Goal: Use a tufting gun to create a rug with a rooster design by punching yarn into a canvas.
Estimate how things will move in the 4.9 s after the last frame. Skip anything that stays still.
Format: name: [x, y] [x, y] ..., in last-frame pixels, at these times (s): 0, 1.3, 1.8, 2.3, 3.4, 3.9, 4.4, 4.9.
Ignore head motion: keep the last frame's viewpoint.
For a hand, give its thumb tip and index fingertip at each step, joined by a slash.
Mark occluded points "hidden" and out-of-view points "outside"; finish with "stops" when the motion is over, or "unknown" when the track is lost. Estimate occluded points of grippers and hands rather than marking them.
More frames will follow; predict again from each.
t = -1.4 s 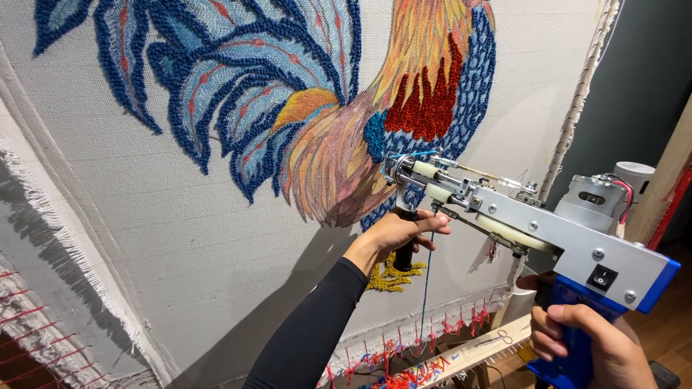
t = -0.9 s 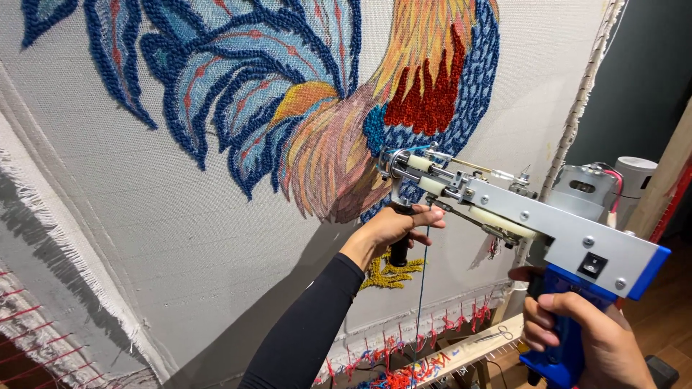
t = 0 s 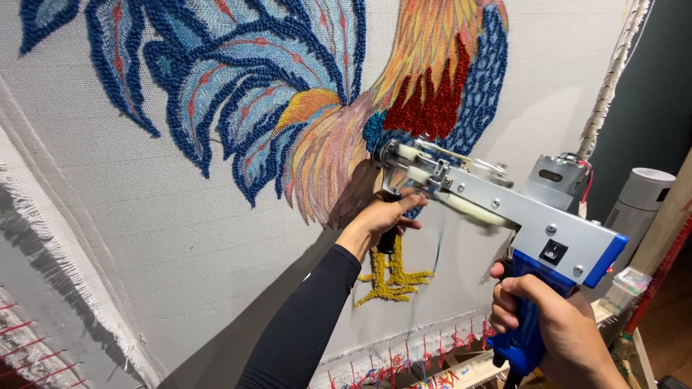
silver and blue tufting gun: [517, 214] [594, 237] [577, 238] [552, 233] [507, 218] [509, 212] [503, 213] [512, 220]
blue yarn strand: [440, 243] [464, 253] [458, 259] [426, 266] [407, 258] [411, 256] [403, 252] [405, 260]
left hand: [418, 195]/[424, 197] [392, 161]/[410, 166] [411, 198]/[421, 191] [443, 221]/[442, 220] [403, 212]/[400, 216] [403, 205]/[400, 211] [407, 198]/[402, 202] [414, 203]/[407, 199]
right hand: [511, 283]/[492, 275] [608, 334]/[564, 307] [599, 329]/[572, 316] [568, 313]/[544, 297] [493, 286]/[466, 274] [496, 278]/[473, 272] [492, 281]/[474, 274] [506, 290]/[503, 298]

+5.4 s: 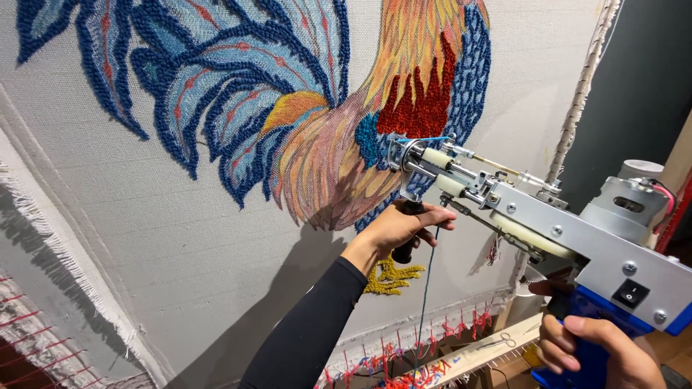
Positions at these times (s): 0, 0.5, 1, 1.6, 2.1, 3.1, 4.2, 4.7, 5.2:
silver and blue tufting gun: [557, 229] [563, 228] [560, 233] [552, 236] [541, 232] [534, 224] [496, 213] [532, 223] [565, 229]
blue yarn strand: [430, 265] [451, 252] [440, 258] [436, 264] [425, 265] [422, 257] [424, 253] [426, 261] [434, 262]
left hand: [443, 211]/[453, 217] [374, 166]/[366, 152] [371, 158]/[368, 158] [374, 175]/[363, 187] [398, 209]/[383, 217] [411, 216]/[388, 224] [391, 202]/[385, 206] [423, 211]/[426, 196] [447, 230]/[449, 240]
right hand: [569, 319]/[576, 345] [576, 319]/[580, 345] [572, 323]/[574, 350] [567, 324]/[571, 346] [557, 315]/[549, 302] [546, 303]/[514, 286] [484, 282]/[470, 277] [538, 303]/[520, 288] [590, 319]/[572, 322]

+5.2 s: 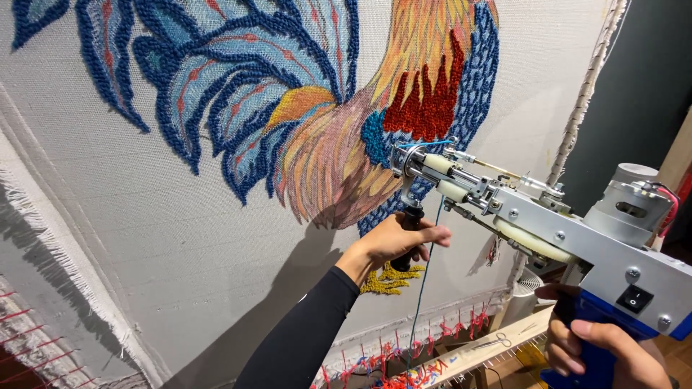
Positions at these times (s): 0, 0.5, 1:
silver and blue tufting gun: [560, 232] [582, 230] [562, 230]
blue yarn strand: [428, 263] [451, 256] [434, 261]
left hand: [443, 232]/[445, 241] [386, 163]/[385, 154] [406, 201]/[389, 211]
right hand: [582, 322]/[564, 325] [599, 321]/[567, 304] [585, 321]/[566, 315]

